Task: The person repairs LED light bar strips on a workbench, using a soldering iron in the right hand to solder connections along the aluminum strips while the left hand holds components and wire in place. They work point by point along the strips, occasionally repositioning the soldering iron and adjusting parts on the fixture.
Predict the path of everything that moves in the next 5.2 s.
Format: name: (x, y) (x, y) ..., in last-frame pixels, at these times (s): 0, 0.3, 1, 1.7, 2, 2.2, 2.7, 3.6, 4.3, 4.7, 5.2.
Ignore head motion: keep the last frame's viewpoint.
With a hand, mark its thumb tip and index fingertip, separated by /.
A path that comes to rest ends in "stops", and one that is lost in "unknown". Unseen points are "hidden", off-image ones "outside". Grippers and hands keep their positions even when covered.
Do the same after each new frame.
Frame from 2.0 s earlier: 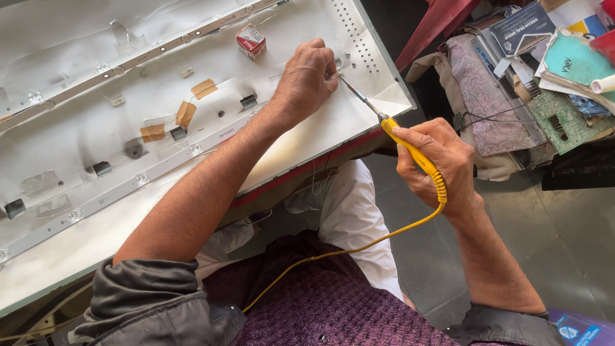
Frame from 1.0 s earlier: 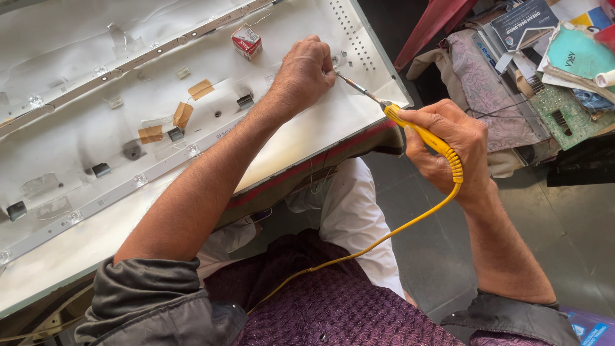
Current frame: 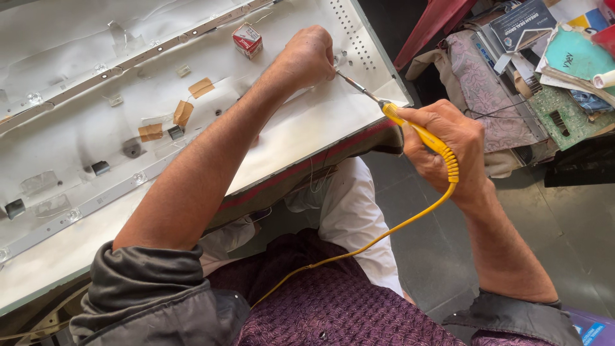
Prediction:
yellow soldering iron: (396, 114) (397, 114) (389, 118) (423, 109) (444, 96) (442, 90) (432, 64) (373, 14) outside outside outside
left hand: (327, 74)/(326, 69) (327, 75)/(327, 69) (326, 74)/(327, 69) (327, 73)/(326, 69) (325, 73)/(324, 70) (325, 72)/(323, 71) (332, 70)/(333, 74) outside stops
right hand: (408, 124)/(398, 106) (412, 124)/(402, 106) (396, 131)/(388, 114) (441, 121)/(435, 104) (463, 113)/(458, 100) (461, 109)/(457, 94) (448, 84)/(449, 65) (381, 24)/(385, 2) outside outside outside

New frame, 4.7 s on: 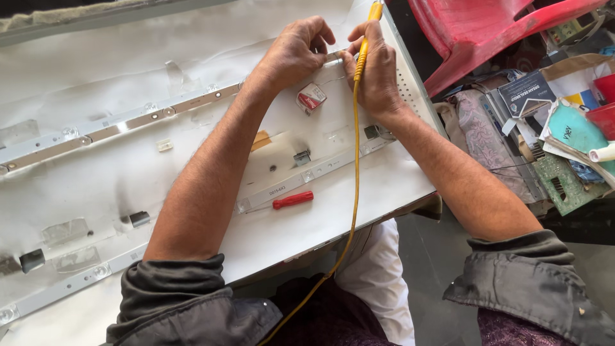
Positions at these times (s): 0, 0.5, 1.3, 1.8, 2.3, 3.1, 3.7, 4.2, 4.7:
yellow soldering iron: (374, 16) (383, 9) (427, 23) (418, 106) (412, 105) (408, 108) stops
left hand: (324, 55)/(331, 44) (325, 54)/(330, 47) (324, 54)/(330, 47) (334, 60)/(333, 52) stops
right hand: (344, 48)/(353, 34) (358, 48)/(363, 33) (432, 47)/(428, 24) (430, 117)/(426, 100) (420, 117)/(417, 98) (415, 121)/(411, 103) stops

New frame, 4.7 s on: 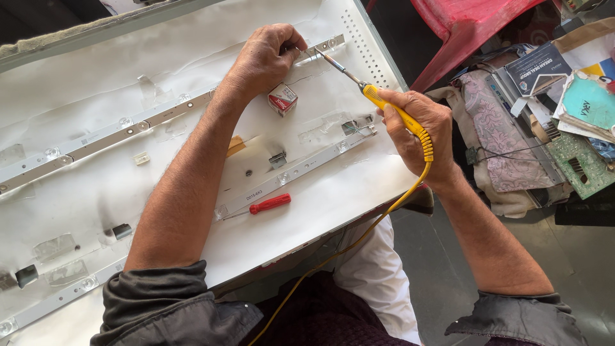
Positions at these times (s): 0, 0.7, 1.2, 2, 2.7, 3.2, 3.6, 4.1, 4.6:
yellow soldering iron: (376, 96) (403, 85) (404, 88) (369, 109) (356, 106) (354, 106) (355, 105) (353, 106) (349, 110)
left hand: (296, 51)/(303, 50) (300, 56)/(304, 50) (298, 56)/(302, 51) (295, 51)/(300, 45) (296, 51)/(297, 44) stops
right hand: (389, 106)/(381, 91) (412, 97)/(413, 76) (417, 106)/(417, 83) (378, 124)/(380, 103) (361, 122)/(363, 101) (360, 123)/(362, 102) (361, 122)/(363, 102) (359, 124)/(358, 104) (354, 129)/(353, 106)

